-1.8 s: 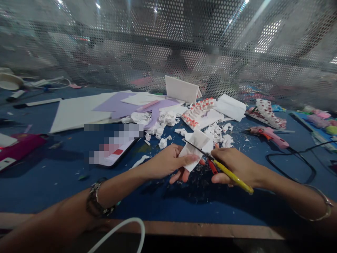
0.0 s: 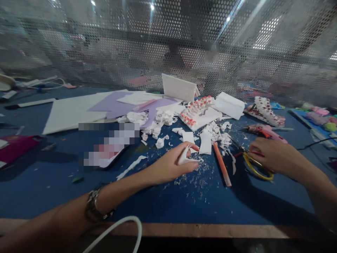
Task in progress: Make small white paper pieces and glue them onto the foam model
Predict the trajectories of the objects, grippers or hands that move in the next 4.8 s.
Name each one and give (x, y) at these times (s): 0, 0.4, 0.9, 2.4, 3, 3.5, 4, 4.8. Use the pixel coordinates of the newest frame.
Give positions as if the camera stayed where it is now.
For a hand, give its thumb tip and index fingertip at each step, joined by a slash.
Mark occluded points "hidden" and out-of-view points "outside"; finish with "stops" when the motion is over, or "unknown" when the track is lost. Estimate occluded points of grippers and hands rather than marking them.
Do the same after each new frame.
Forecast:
folded white paper strip: (186, 156) (189, 161) (193, 162) (204, 171) (201, 165) (193, 173) (190, 174) (193, 170)
orange craft knife: (222, 164) (222, 164) (222, 164) (225, 175) (228, 153) stops
left hand: (198, 164)/(199, 153) (196, 177)/(198, 139) (195, 169)/(192, 152) (189, 196)/(193, 188) (185, 184)/(186, 182) (176, 194)/(175, 182) unknown
right hand: (247, 151)/(254, 152) (197, 171)/(197, 165) (200, 167)/(210, 169) (228, 168)/(220, 171) (232, 158)/(226, 157) (191, 208)/(193, 189) (188, 208)/(189, 191) (187, 191)/(186, 193)

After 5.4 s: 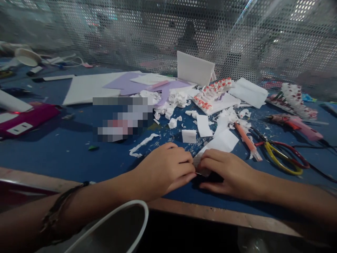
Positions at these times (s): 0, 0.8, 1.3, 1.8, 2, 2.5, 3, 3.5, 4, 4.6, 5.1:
folded white paper strip: (215, 146) (215, 146) (215, 145) (216, 146) (218, 145) (219, 147) (222, 141) (233, 120) (219, 143) (217, 145) (217, 142)
left hand: (194, 172)/(192, 174) (192, 171)/(185, 173) (186, 176)/(192, 170) (186, 172)/(187, 176) (193, 168)/(193, 171) (189, 170)/(189, 172) (198, 168)/(200, 160) (229, 131)/(225, 130) (211, 136)/(219, 136) (220, 180)/(215, 174) (219, 167)/(212, 171)
right hand: (202, 187)/(201, 175) (200, 174)/(206, 173) (201, 179)/(197, 174) (199, 182)/(199, 173) (200, 175)/(200, 172) (199, 174)/(199, 172) (205, 168)/(204, 169) (252, 105)/(248, 111) (231, 165)/(226, 165) (227, 174)/(228, 175) (225, 170)/(224, 171)

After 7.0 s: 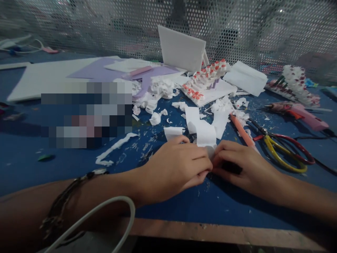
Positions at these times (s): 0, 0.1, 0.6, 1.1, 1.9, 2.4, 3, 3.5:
folded white paper strip: (207, 139) (207, 139) (207, 139) (209, 138) (214, 141) (218, 156) (221, 161) (224, 163)
left hand: (206, 170)/(207, 172) (208, 173)/(206, 172) (208, 170)/(204, 170) (209, 164)/(205, 163) (214, 155)/(213, 157) (218, 154)/(211, 159) (216, 158)/(212, 163) (218, 159)/(216, 162)
right hand: (215, 170)/(216, 172) (215, 169)/(216, 171) (217, 171)/(215, 172) (219, 164)/(216, 164) (223, 161)/(216, 161) (224, 163)/(217, 161) (222, 158)/(224, 161) (226, 160)/(227, 160)

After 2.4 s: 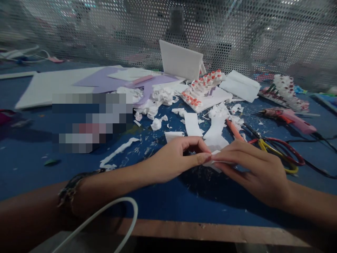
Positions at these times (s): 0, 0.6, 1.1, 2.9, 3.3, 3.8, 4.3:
folded white paper strip: (214, 158) (217, 162) (220, 164) (204, 127) (200, 126) (209, 114) (214, 124)
left hand: (214, 156)/(208, 161) (212, 159)/(209, 164) (214, 161)/(213, 163) (115, 88)/(126, 85) (204, 121)/(200, 121) (206, 107)/(202, 114) (207, 112)/(206, 117)
right hand: (220, 165)/(214, 162) (218, 160)/(219, 162) (221, 161)/(223, 162) (208, 119)/(201, 122) (205, 115)/(201, 115) (217, 107)/(211, 98) (212, 112)/(211, 112)

